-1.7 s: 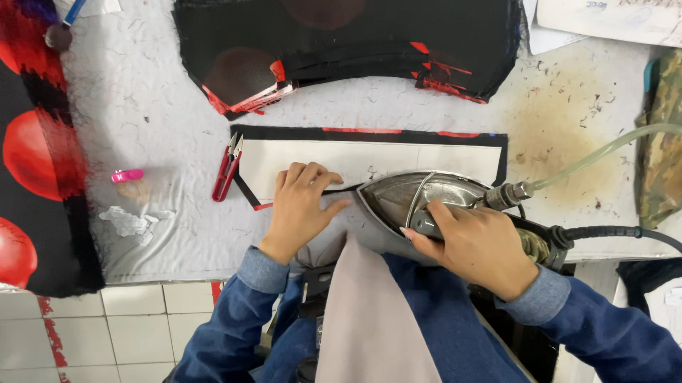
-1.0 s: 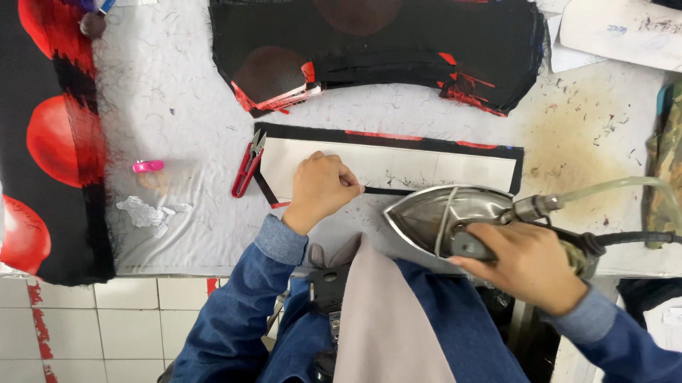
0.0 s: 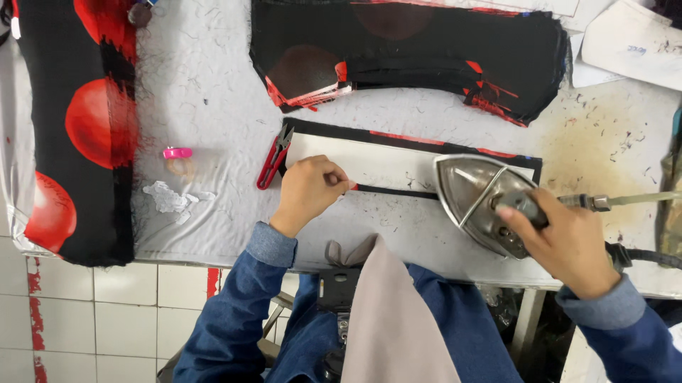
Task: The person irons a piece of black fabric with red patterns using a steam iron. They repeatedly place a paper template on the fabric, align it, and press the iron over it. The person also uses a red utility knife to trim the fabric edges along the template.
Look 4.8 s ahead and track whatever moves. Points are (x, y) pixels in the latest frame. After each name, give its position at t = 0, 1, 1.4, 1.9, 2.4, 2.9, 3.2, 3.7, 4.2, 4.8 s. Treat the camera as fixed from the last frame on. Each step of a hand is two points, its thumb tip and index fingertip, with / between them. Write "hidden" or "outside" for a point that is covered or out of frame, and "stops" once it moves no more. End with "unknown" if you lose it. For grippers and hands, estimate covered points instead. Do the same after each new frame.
steam iron: (506, 211) (445, 208) (557, 221) (626, 194) stops
white paper template: (405, 168) (405, 160) (405, 170) (415, 165) (418, 214) (441, 230) stops
black fabric piece with red dots: (410, 141) (413, 140) (415, 143) (421, 138) (412, 162) (407, 153) (429, 159) (445, 29) (421, 40) (421, 40)
left hand: (353, 183)/(344, 188) (309, 169)/(312, 161) (354, 186)/(328, 156) (300, 183)/(308, 166) (286, 185)/(283, 159) (319, 149)/(278, 130) (320, 152)/(314, 151) (279, 24)/(264, 23) (235, 209)/(236, 200) (82, 228)/(78, 223)
right hand: (505, 215)/(525, 200) (404, 225)/(420, 196) (555, 222)/(574, 208) (442, 173)/(458, 148) (488, 221)/(480, 187) (504, 186)/(528, 186) (523, 151)/(537, 153) (585, 38)/outside (298, 117)/(284, 104) (164, 150)/(172, 139)

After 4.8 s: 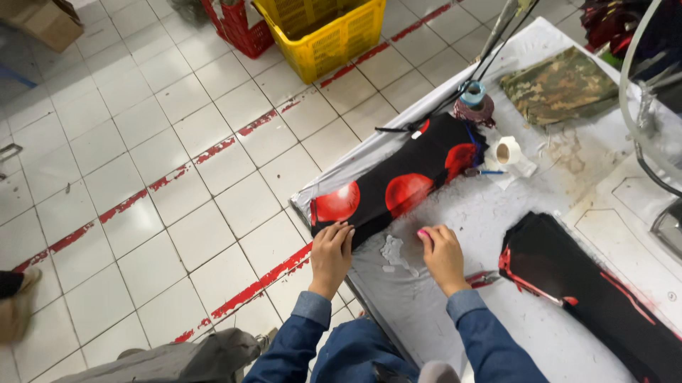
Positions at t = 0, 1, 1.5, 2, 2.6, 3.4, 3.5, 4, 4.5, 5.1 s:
black fabric piece with red dots: (396, 183) (397, 184) (395, 186) (448, 289) (496, 356) (470, 354) (467, 354) (459, 367) (449, 373) (411, 333)
small white sticker label: (416, 135) (416, 135) (416, 135) (443, 213) (486, 332) (477, 366) (480, 369) (472, 367) (473, 368) (444, 322)
left hand: (354, 231)/(353, 227) (339, 214)/(333, 230) (346, 217)/(341, 213) (434, 344)/(449, 351) (501, 346)/(489, 342) (497, 367)/(509, 375) (501, 371)/(509, 381) (513, 382)/(505, 380) (500, 376)/(507, 377) (437, 336)/(434, 335)
right hand: (419, 234)/(422, 231) (440, 293)/(432, 284) (416, 301)/(406, 295) (481, 270)/(481, 262) (545, 376)/(535, 362) (531, 377)/(523, 367) (535, 379)/(525, 374) (516, 371)/(511, 362) outside/(505, 371) (479, 323)/(471, 327)

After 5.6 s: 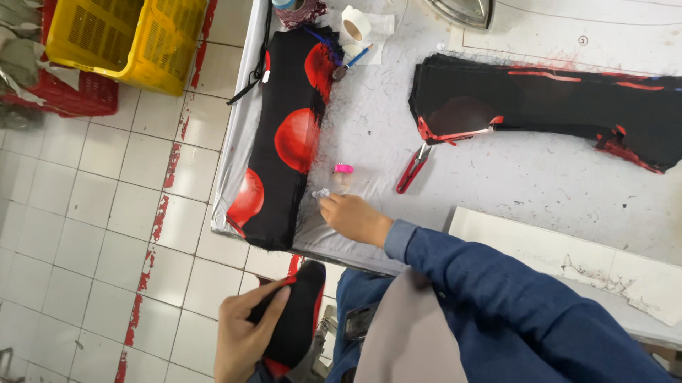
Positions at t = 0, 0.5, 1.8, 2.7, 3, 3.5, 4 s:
black fabric piece with red dots: (293, 317) (383, 260) (545, 228) (535, 222) (537, 222) (554, 216) (540, 209)
small white sticker label: hidden hidden hidden (655, 245) (657, 231) outside (674, 226)
left hand: (286, 292)/(292, 282) (415, 238)/(421, 230) (410, 190)/(409, 189) (441, 188)/(432, 181) (458, 194)/(440, 194) (454, 184)/(453, 176) (437, 169)/(429, 174)
right hand: (331, 213)/(329, 215) (559, 242)/(583, 230) outside (668, 249)/(666, 261) (670, 233)/(675, 245) outside (680, 230)/outside

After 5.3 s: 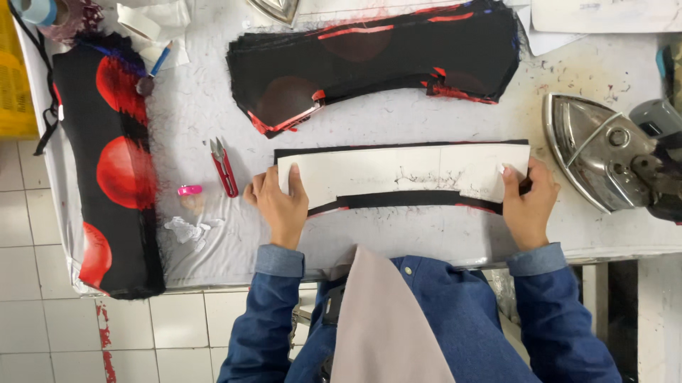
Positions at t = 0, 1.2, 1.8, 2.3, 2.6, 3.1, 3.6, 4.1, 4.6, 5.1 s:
small white sticker label: (502, 168) (503, 177) (503, 178) (502, 178) (502, 178) (500, 178) (529, 201) (513, 205) (515, 205) hidden
left hand: (295, 169)/(286, 178) (295, 177)/(284, 185) (295, 177)/(283, 187) (295, 177)/(283, 187) (296, 177)/(283, 188) (298, 176)/(285, 187) (296, 178)/(281, 183) (298, 176)/(282, 180) (299, 176)/(283, 182) (298, 180)/(284, 191)
right hand: (508, 171)/(517, 161) (507, 177)/(520, 174) (506, 178)/(517, 175) (506, 179)/(518, 178) (505, 176)/(519, 176) (503, 178)/(528, 162) (533, 202)/(533, 185) (520, 204)/(514, 193) (523, 204)/(515, 193) (500, 199)/(507, 193)

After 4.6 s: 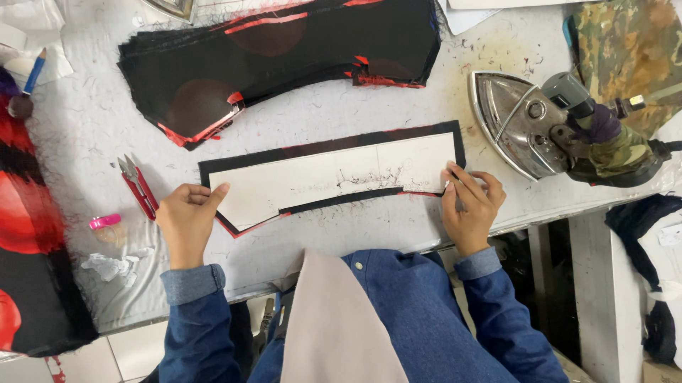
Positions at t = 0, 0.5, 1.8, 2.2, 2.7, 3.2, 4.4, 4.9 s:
white paper template: (336, 176) (338, 177) (343, 175) (351, 166) (354, 160) (354, 156) (338, 160) (330, 160)
red thread snips: (137, 187) (137, 187) (432, 223) (417, 233) (399, 214) (398, 213) (293, 248) (292, 238)
small white sticker label: (447, 184) hidden (433, 213) (434, 214) (411, 199) (405, 198) (290, 233) (288, 223)
left hand: (223, 185)/(207, 194) (224, 189)/(211, 204) (394, 247)/(402, 241) (398, 203)/(408, 176) (400, 201)/(412, 177) (400, 198)/(410, 176) (271, 217)/(275, 208) (269, 216)/(273, 205)
right hand: (453, 182)/(445, 173) (433, 179)/(438, 172) (437, 212)/(415, 200) (437, 214)/(413, 225) (415, 201)/(398, 223) (409, 199)/(400, 225) (295, 233)/(286, 262) (292, 225)/(280, 252)

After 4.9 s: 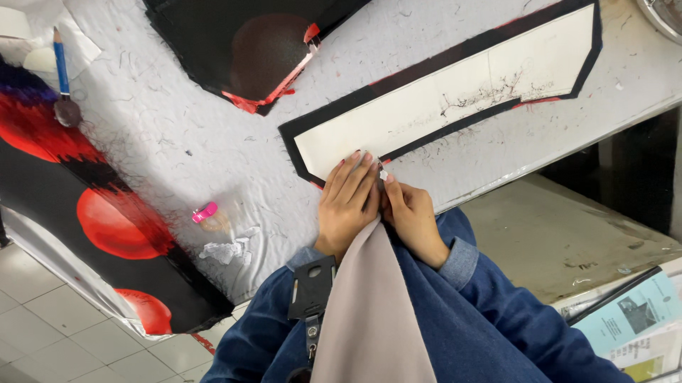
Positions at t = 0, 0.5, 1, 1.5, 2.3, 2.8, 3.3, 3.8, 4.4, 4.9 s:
steam iron: (663, 17) (663, 17) (663, 17) (663, 17) (663, 17) outside (581, 113) (567, 106) (544, 114) (562, 86)
white paper template: (448, 94) (443, 97) (446, 97) (457, 106) (436, 112) (436, 113) (430, 118) (435, 111) stops
black fabric piece with red dots: (453, 127) (453, 127) (453, 127) (453, 127) (478, 124) (473, 118) (413, 154) (456, 127) (422, 81) (446, 135)
red thread snips: (383, 186) (382, 188) (383, 185) (424, 87) (400, 32) stops
small white sticker label: (384, 174) (383, 175) (382, 173) hidden hidden outside (596, 163) (568, 142) (538, 171) (556, 125)
left hand: (374, 176)/(378, 163) (373, 178)/(377, 164) (374, 178)/(378, 165) (256, 174)/(267, 160) (512, 116)/(503, 109) (502, 106)/(492, 116) (494, 106)/(489, 116) (453, 132)/(444, 134) (447, 124)/(440, 131) (425, 145)/(421, 150)
right hand: (389, 176)/(383, 207) (386, 178)/(382, 207) (388, 172)/(387, 202) (459, 114)/(442, 96) (532, 98)/(530, 99) outside (600, 165)/(596, 120) (581, 147)/(589, 113) (542, 171)/(555, 128) (569, 132)/(584, 91)

